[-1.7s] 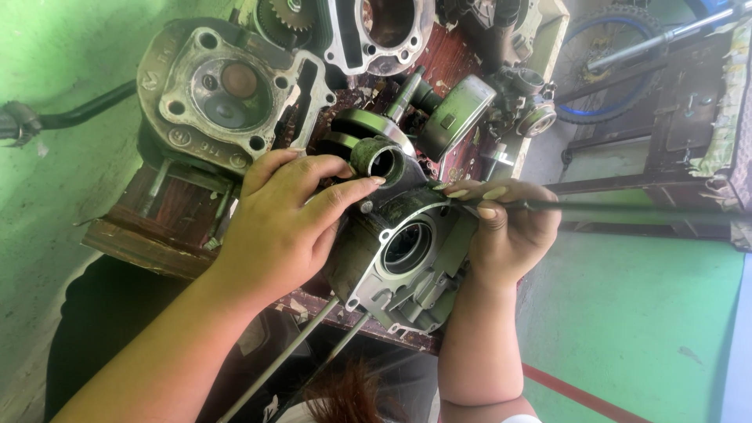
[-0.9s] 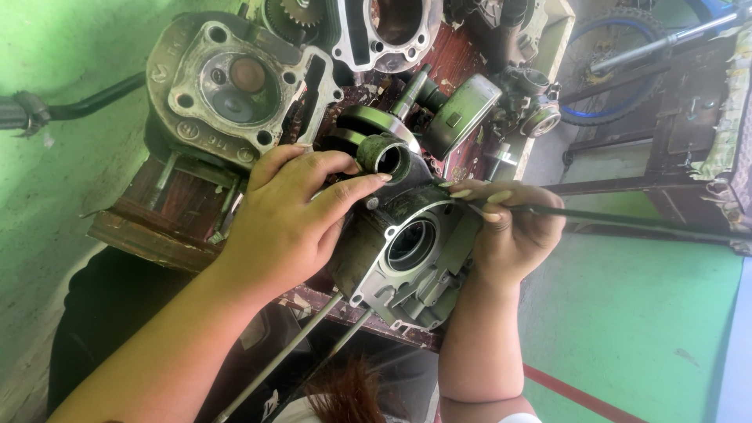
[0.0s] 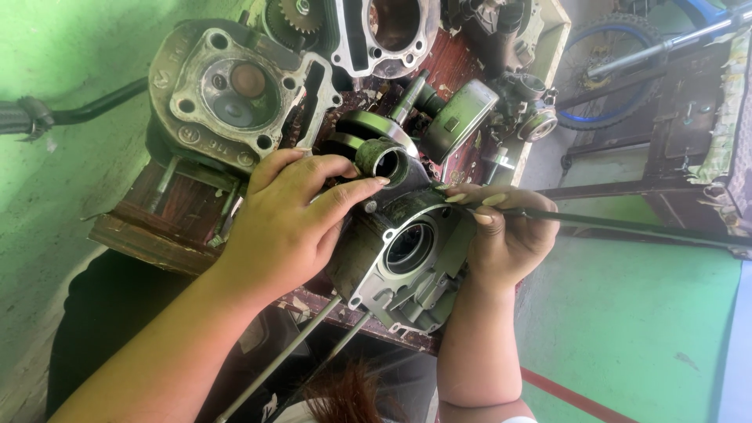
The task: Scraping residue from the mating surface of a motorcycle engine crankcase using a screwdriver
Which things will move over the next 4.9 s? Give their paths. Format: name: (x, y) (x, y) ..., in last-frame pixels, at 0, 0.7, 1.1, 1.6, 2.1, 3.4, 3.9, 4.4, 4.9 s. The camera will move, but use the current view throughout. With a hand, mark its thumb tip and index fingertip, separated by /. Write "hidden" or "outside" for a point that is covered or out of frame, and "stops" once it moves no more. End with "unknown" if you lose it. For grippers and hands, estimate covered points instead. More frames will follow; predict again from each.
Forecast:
long dark screwdriver: (599, 223) (598, 224) (599, 211) (598, 207) (600, 225) (602, 211) stops
right hand: (483, 210)/(501, 208) (470, 214)/(490, 208) (497, 207)/(515, 200) (487, 205)/(505, 202) (489, 214)/(499, 206) (488, 210)/(499, 204) (488, 209)/(504, 205) stops

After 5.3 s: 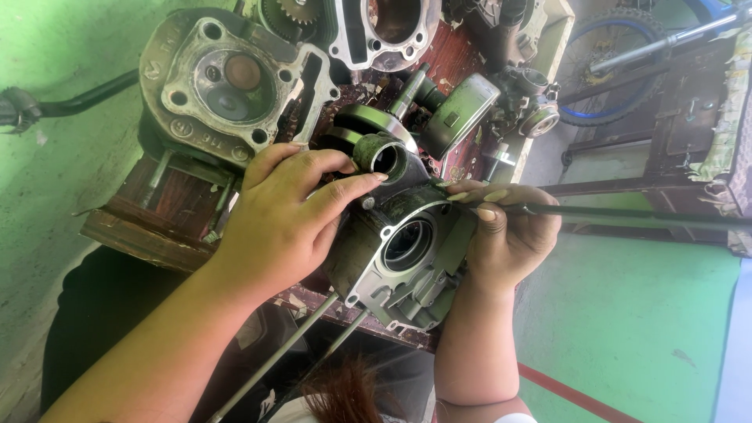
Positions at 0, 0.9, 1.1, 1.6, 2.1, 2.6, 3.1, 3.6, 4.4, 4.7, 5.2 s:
long dark screwdriver: (600, 214) (598, 218) (598, 211) (601, 206) (600, 203) (601, 198) (602, 196) (599, 195) (600, 191) (598, 189) (599, 184)
right hand: (488, 206)/(507, 203) (489, 205)/(509, 201) (493, 203)/(510, 200) (496, 199)/(516, 197) (494, 201)/(511, 198) (494, 199)/(509, 197) (496, 196)/(516, 201) (493, 196)/(513, 196) (491, 194)/(520, 192) (492, 195)/(523, 185) (494, 188)/(521, 183)

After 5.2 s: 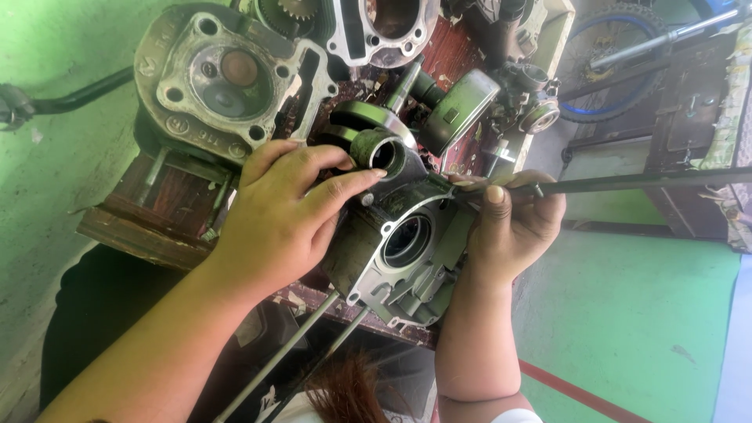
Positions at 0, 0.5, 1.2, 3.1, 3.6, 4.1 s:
long dark screwdriver: (602, 184) (599, 189) (603, 190) hidden hidden (585, 260)
left hand: (339, 189)/(372, 172) (339, 189)/(372, 172) (340, 189)/(374, 172) (679, 348)/(713, 346) (580, 291)/(609, 277) (329, 258)/(349, 224)

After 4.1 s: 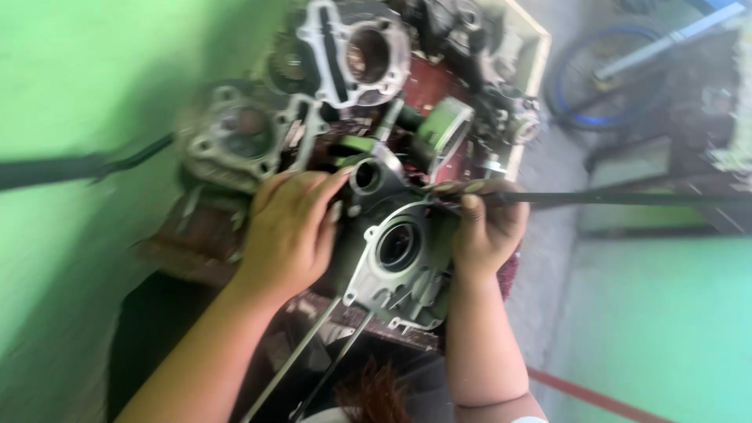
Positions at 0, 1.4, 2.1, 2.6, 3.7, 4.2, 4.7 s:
long dark screwdriver: (576, 197) (576, 174) (580, 198) (579, 191) (578, 186) (576, 195) (575, 192)
left hand: (331, 208)/(350, 171) (295, 209)/(311, 168) stops

